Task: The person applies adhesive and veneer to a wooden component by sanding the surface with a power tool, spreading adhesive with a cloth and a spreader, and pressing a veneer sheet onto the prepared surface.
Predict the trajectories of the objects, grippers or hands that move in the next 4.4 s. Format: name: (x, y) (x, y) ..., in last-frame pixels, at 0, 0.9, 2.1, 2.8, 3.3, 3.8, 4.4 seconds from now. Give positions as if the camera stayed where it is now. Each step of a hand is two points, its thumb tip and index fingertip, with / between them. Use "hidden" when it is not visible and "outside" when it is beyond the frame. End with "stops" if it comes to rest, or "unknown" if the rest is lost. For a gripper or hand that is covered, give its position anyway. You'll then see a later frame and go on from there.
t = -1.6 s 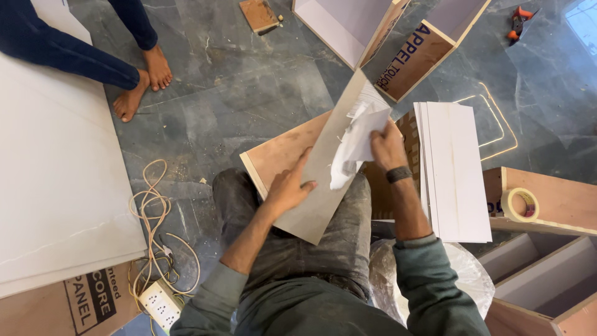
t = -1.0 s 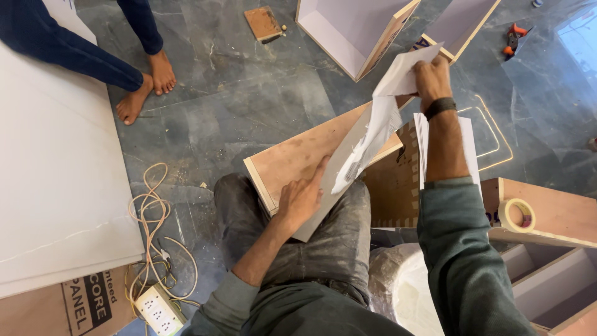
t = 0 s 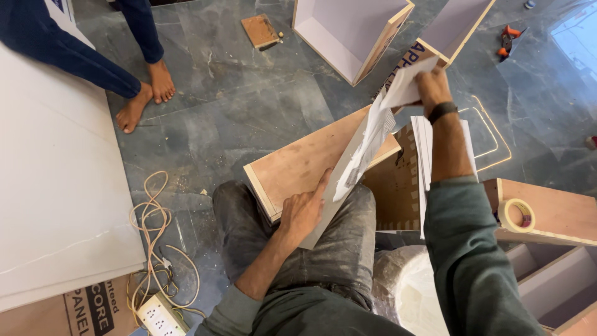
grey rectangular veneer sheet: (354, 166) (351, 167) (341, 170) (331, 178) (323, 176) (336, 179) (327, 181)
white square adhesive spreader: (409, 84) (418, 89) (372, 131) (378, 155) (337, 215) (350, 151) (353, 176)
left hand: (322, 204)/(326, 165) (321, 202)/(323, 162) (322, 203)/(314, 177) (314, 206)/(304, 189) (310, 236)/(312, 228) (316, 241)/(313, 218) (310, 237)/(309, 219)
right hand: (419, 77)/(417, 70) (425, 94)/(426, 79) (375, 131)/(383, 122) (381, 165)/(385, 158) (353, 225)/(340, 213) (355, 153)/(356, 135) (362, 189)/(357, 176)

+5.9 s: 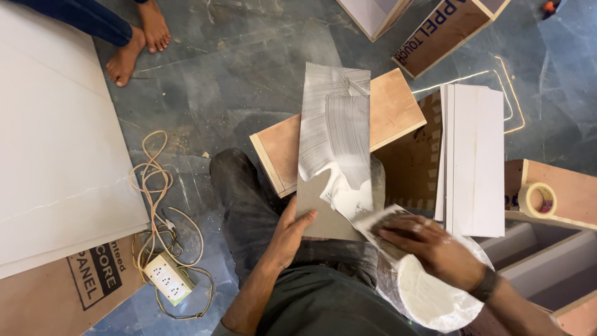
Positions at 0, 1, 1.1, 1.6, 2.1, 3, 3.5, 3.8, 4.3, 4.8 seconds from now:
grey rectangular veneer sheet: (335, 151) (339, 154) (341, 155) (340, 154) (335, 152) (353, 151) (350, 146) (325, 83) (281, 63) (285, 64)
white square adhesive spreader: (386, 231) (338, 191) (352, 199) (429, 221) (433, 211) (434, 203) (402, 157) (407, 88) (334, 104) (368, 124)
left hand: (314, 210)/(311, 189) (326, 223)/(327, 207) (325, 222)/(329, 207) (315, 211)/(313, 194) (294, 124)/(284, 115) (349, 105)/(342, 93) (346, 109)/(342, 105) (300, 68)/(305, 66) (256, 55)/(247, 50) (256, 48)/(243, 41)
right hand: (414, 235)/(382, 223) (356, 205)/(343, 189) (366, 217)/(354, 200) (432, 241)/(428, 229) (444, 226)/(442, 218) (441, 212)/(441, 205) (411, 163)/(405, 152) (415, 102)/(416, 88) (336, 109)/(319, 103) (372, 134)/(355, 129)

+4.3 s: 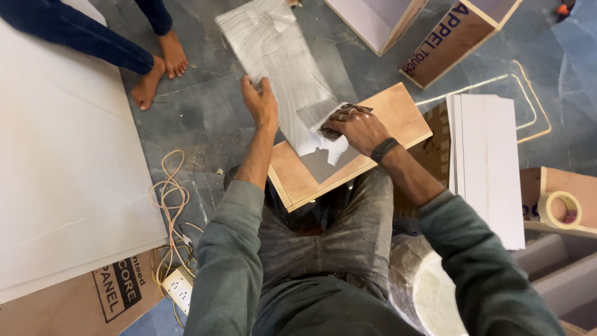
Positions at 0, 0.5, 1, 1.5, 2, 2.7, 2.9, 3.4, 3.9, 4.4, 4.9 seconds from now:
grey rectangular veneer sheet: (289, 84) (293, 84) (275, 71) (264, 70) (267, 67) (159, 154) (174, 250) (211, 290) (201, 334) (218, 335) (224, 328)
white square adhesive spreader: (341, 121) (376, 140) (400, 156) (304, 132) (335, 169) (421, 153) (395, 131) (258, 136) (350, 149) (264, 149) (295, 175)
left hand: (265, 77)/(256, 73) (265, 71)/(253, 65) (244, 61)/(228, 54) (239, 68)/(225, 60) (233, 58)/(214, 50) (149, 200)/(127, 187) (170, 251)/(153, 246) (202, 283)/(185, 278) (193, 320)/(179, 323) (210, 324)/(195, 326) (211, 317)/(197, 320)
right hand: (343, 126)/(327, 121) (380, 150)/(363, 146) (408, 172)/(391, 156) (310, 144)/(296, 135) (343, 187)/(329, 174) (423, 154)/(434, 141) (396, 140)/(402, 119) (279, 140)/(277, 126) (351, 163)/(351, 146) (278, 165)/(269, 141) (304, 185)/(294, 170)

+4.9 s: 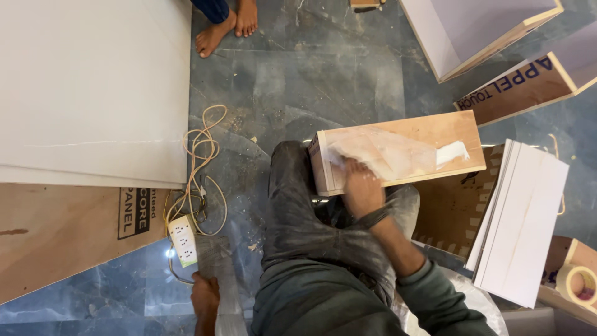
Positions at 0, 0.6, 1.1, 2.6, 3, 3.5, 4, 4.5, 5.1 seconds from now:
grey rectangular veneer sheet: (222, 291) (224, 293) (223, 292) (224, 274) (226, 277) (227, 267) (226, 271) (225, 278) (228, 280)
white square adhesive spreader: (345, 164) (384, 162) (378, 163) (453, 162) (462, 177) (495, 135) (458, 174) (423, 168) (349, 98)
plywood drawer box: (400, 150) (400, 150) (400, 150) (400, 150) (400, 150) (389, 153) (369, 170) (371, 162) (371, 162)
left hand: (213, 277)/(199, 275) (214, 276)/(200, 275) (216, 273)/(200, 271) (219, 260)/(204, 255) (220, 263)/(203, 258) (222, 263)/(199, 254) (220, 259)/(201, 252) (220, 266)/(202, 261) (219, 271)/(202, 267)
right hand: (351, 176)/(346, 159) (387, 180)/(381, 170) (388, 180)/(368, 166) (472, 184)/(451, 163) (469, 188)/(458, 171) (505, 142)/(499, 134) (471, 181)/(464, 174) (426, 179)/(421, 168) (355, 125)/(361, 109)

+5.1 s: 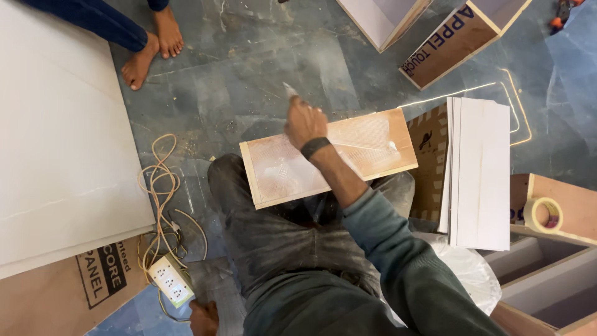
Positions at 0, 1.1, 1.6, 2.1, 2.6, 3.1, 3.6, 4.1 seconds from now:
grey rectangular veneer sheet: (224, 301) (220, 305) (213, 308) (216, 302) stops
white square adhesive spreader: (292, 95) (395, 152) (339, 142) (412, 107) (423, 137) (404, 145) (392, 117) (383, 152)
left hand: (213, 294)/(194, 294) (212, 299)/(191, 301) (206, 301)/(182, 303) (212, 299)/(184, 301) (213, 293)/(188, 292) (215, 295)/(187, 296) stops
right hand: (305, 120)/(307, 103) (400, 156)/(383, 148) (351, 158)/(336, 159) (419, 125)/(403, 123) (424, 156)/(406, 152) (407, 162)/(390, 151) (404, 130)/(386, 121) (398, 169)/(383, 153)

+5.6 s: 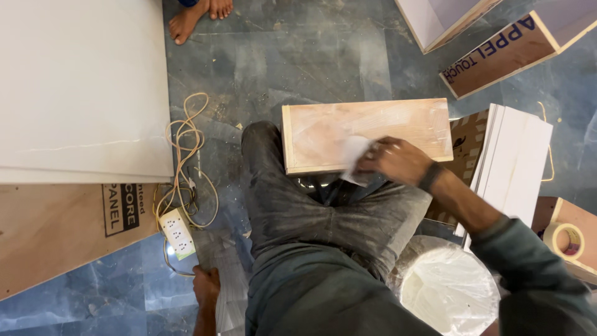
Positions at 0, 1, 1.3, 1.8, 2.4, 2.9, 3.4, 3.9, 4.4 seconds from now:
grey rectangular veneer sheet: (227, 285) (218, 275) (218, 279) (219, 266) (228, 269) (215, 271) (220, 278) (223, 271) (222, 277)
white square adhesive spreader: (358, 159) (416, 203) (492, 301) (411, 332) outside (467, 264) (395, 157) (429, 180) (395, 163)
left hand: (216, 264)/(200, 265) (211, 258)/(194, 257) (225, 248)/(203, 243) (232, 240)/(205, 232) (248, 237)/(224, 218) (226, 244)/(203, 238) (222, 255)/(204, 252) (225, 246)/(207, 242) (224, 252)/(207, 247)
right hand: (376, 160)/(355, 159) (434, 233)/(428, 205) (486, 314)/(494, 292) outside/(415, 317) outside/(433, 331) (467, 277)/(473, 266) (396, 167)/(394, 161) (424, 194)/(427, 188) (397, 179)/(392, 164)

